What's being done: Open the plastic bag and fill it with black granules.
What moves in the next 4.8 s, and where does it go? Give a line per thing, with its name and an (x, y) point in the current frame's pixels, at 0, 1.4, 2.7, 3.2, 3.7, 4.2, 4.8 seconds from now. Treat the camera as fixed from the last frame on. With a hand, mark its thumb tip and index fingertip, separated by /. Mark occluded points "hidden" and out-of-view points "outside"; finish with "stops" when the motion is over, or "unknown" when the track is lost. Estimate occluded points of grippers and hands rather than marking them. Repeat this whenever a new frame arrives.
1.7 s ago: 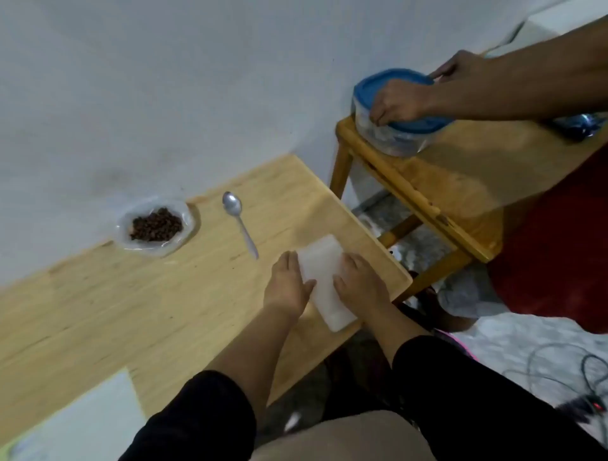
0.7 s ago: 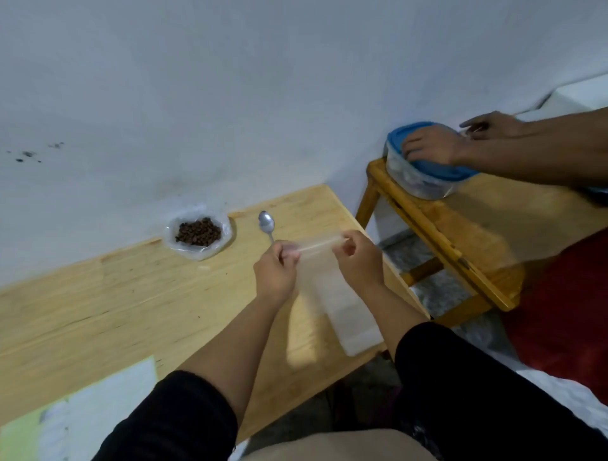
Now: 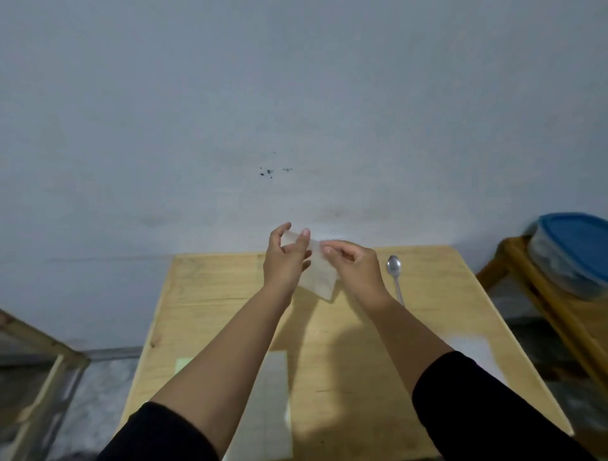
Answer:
translucent zip plastic bag: (316, 268) (317, 254) (304, 264) (313, 266) (304, 262) (299, 262) (306, 262)
metal spoon: (396, 278) (396, 278) (396, 278) (396, 275) (372, 253) (355, 261) (367, 252)
left hand: (306, 229)/(294, 224) (312, 233)/(313, 229) (323, 280)/(298, 246) (332, 282)/(305, 247) (324, 275)/(293, 242) (319, 274)/(286, 244) (327, 274)/(296, 240)
right hand: (325, 250)/(320, 245) (331, 237)/(314, 235) (358, 251)/(356, 244) (400, 289)/(399, 287) (378, 267)/(374, 265) (359, 261)/(358, 265) (384, 248)/(374, 249)

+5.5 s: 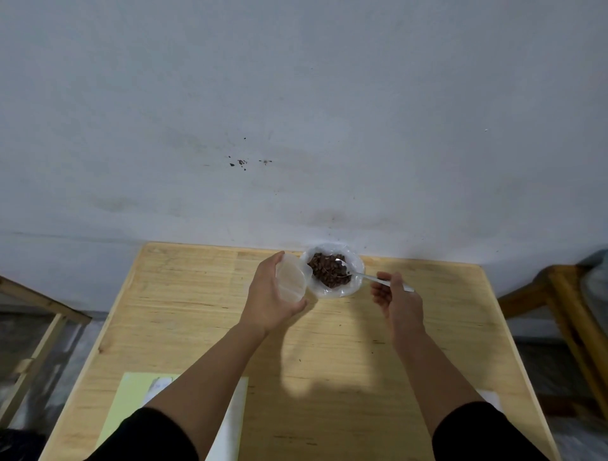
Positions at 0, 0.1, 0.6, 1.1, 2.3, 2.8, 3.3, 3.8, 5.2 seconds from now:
translucent zip plastic bag: (291, 278) (293, 277) (295, 271) (290, 274) (286, 280) (289, 279) (294, 278) (293, 276) (303, 281)
metal spoon: (369, 278) (372, 272) (362, 247) (359, 284) (361, 276) (355, 285) (350, 267) (348, 271) (373, 294)
left hand: (310, 298)/(282, 251) (311, 297)/(283, 251) (314, 293)/(281, 250) (313, 295)/(278, 252) (311, 297)/(278, 254) (311, 300)/(280, 255) (318, 295)/(284, 252) (317, 295)/(284, 249) (327, 301)/(292, 247)
right hand: (394, 274)/(377, 276) (398, 266)/(380, 269) (391, 247)/(374, 248) (379, 281)/(363, 281) (386, 278)/(371, 276) (378, 283)/(364, 284) (379, 260)/(362, 265) (369, 276)/(363, 268) (328, 275)/(328, 265)

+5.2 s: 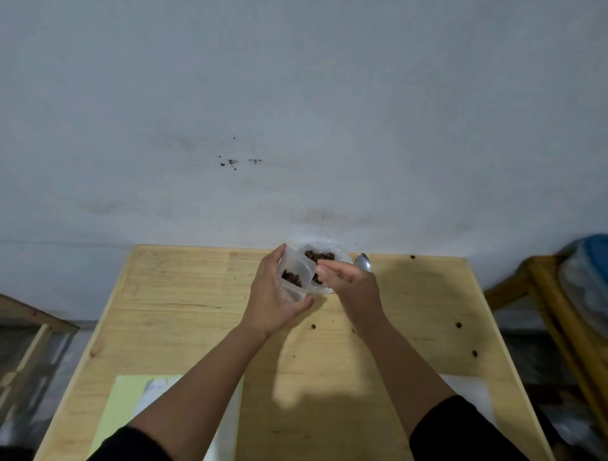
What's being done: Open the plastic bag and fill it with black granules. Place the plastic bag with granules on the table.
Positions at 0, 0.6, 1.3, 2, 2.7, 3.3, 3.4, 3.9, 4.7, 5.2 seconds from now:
translucent zip plastic bag: (295, 274) (281, 288) (274, 315) (275, 319) (290, 441) (288, 453) (283, 438) stops
translucent zip plastic bag: (471, 395) (471, 395) (471, 395) (471, 395) (471, 395) (471, 395) (471, 395) (471, 395) (441, 411) (403, 334)
left hand: (319, 295)/(283, 245) (275, 267)/(260, 255) (245, 264)/(250, 260) (266, 282)/(261, 279) (265, 390)/(270, 379) (274, 399)/(283, 357) (300, 391)/(306, 349) (413, 399)/(417, 362) (449, 391)/(448, 389) (402, 311)/(410, 313)
right hand: (319, 269)/(319, 260) (290, 251)/(287, 254) (287, 261)/(283, 256) (271, 282)/(271, 276) (298, 398)/(300, 386) (313, 409)/(327, 375) (329, 406)/(343, 371) (449, 431)/(477, 404) (450, 431)/(481, 409) (455, 340)/(450, 335)

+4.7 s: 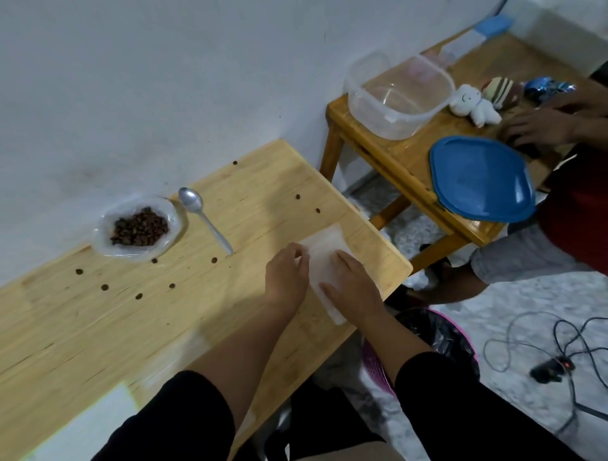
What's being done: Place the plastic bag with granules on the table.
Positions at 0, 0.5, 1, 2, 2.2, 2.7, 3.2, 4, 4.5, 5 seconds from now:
translucent zip plastic bag: (325, 268) (236, 248) (1, 319) outside outside outside outside outside (19, 293) (31, 286)
left hand: (304, 252)/(306, 250) (212, 217)/(219, 214) (12, 278)/(10, 266) outside outside outside (25, 304)/outside (55, 306)/outside (82, 294)/outside (91, 286)/outside
right hand: (321, 278)/(336, 247) (263, 212)/(262, 210) (38, 290)/(29, 288) (6, 271)/(18, 273) outside (56, 244)/(30, 263) (12, 284)/outside (27, 265)/(4, 263) (212, 235)/(211, 231) (212, 232)/(212, 229)

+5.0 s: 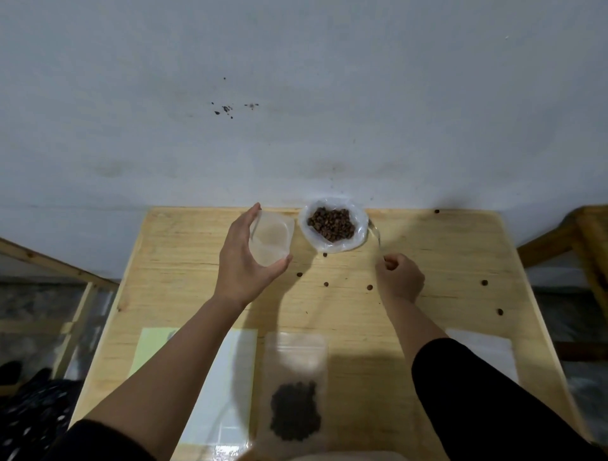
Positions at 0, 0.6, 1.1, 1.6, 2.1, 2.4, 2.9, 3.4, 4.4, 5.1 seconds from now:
translucent zip plastic bag: (271, 238) (272, 232) (281, 241) (292, 242) (300, 235) (297, 234) (297, 233) (298, 233) (301, 234) (296, 237)
metal spoon: (378, 241) (363, 230) (356, 231) (364, 240) (340, 222) (354, 230) (363, 234) (347, 220) (350, 225) (393, 247)
left hand: (291, 255)/(256, 204) (294, 250)/(256, 198) (299, 258)/(268, 209) (312, 259)/(282, 212) (318, 250)/(286, 206) (316, 250)/(283, 207) (315, 250)/(284, 208) (317, 250)/(285, 206) (318, 251)/(288, 207) (317, 255)/(283, 210)
right hand: (383, 263)/(383, 260) (352, 244)/(356, 241) (369, 236)/(362, 235) (382, 239)/(367, 237) (366, 223)/(351, 224) (371, 236)/(361, 232) (384, 232)/(365, 232) (373, 223)/(357, 221) (375, 221)/(357, 223) (400, 265)/(399, 255)

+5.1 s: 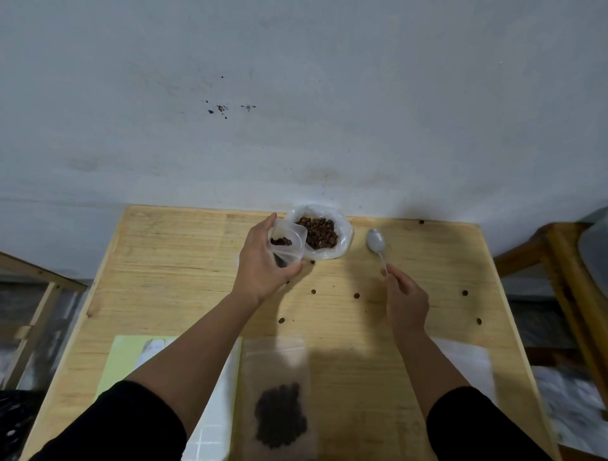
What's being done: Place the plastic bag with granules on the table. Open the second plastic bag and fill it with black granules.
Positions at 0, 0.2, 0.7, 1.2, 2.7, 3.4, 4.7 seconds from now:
translucent zip plastic bag: (286, 242) (286, 245) (299, 243) (257, 258) (278, 287) (279, 396) (276, 352)
left hand: (307, 262)/(273, 215) (309, 264)/(274, 215) (321, 269)/(285, 206) (247, 217)/(238, 210) (255, 233)/(258, 233) (257, 356)/(266, 344) (439, 360)/(437, 329)
right hand: (388, 273)/(386, 264) (379, 276)/(375, 267) (314, 227)/(312, 222) (290, 195)/(281, 189) (280, 245)/(272, 239) (297, 371)/(301, 357) (449, 409)/(496, 388)

